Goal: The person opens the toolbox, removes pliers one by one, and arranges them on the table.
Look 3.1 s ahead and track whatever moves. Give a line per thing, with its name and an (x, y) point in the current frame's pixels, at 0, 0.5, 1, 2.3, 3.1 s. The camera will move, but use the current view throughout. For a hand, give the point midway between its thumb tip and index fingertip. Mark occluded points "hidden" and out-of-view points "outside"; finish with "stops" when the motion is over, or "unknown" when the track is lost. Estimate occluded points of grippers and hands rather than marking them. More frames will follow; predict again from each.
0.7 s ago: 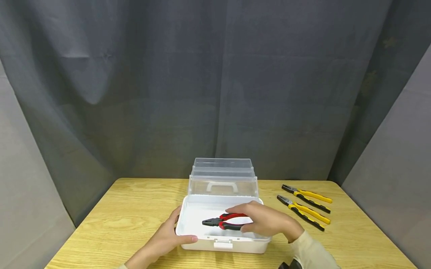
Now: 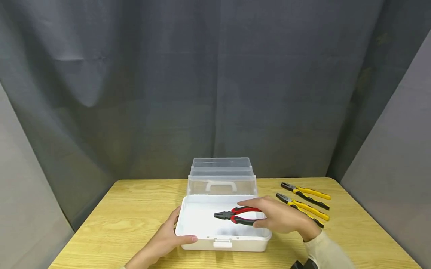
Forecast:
red and black pliers: (240, 215) (255, 210) (274, 207) (295, 224) (295, 227)
right hand: (250, 212) (266, 207) (284, 204) (302, 221) (303, 230)

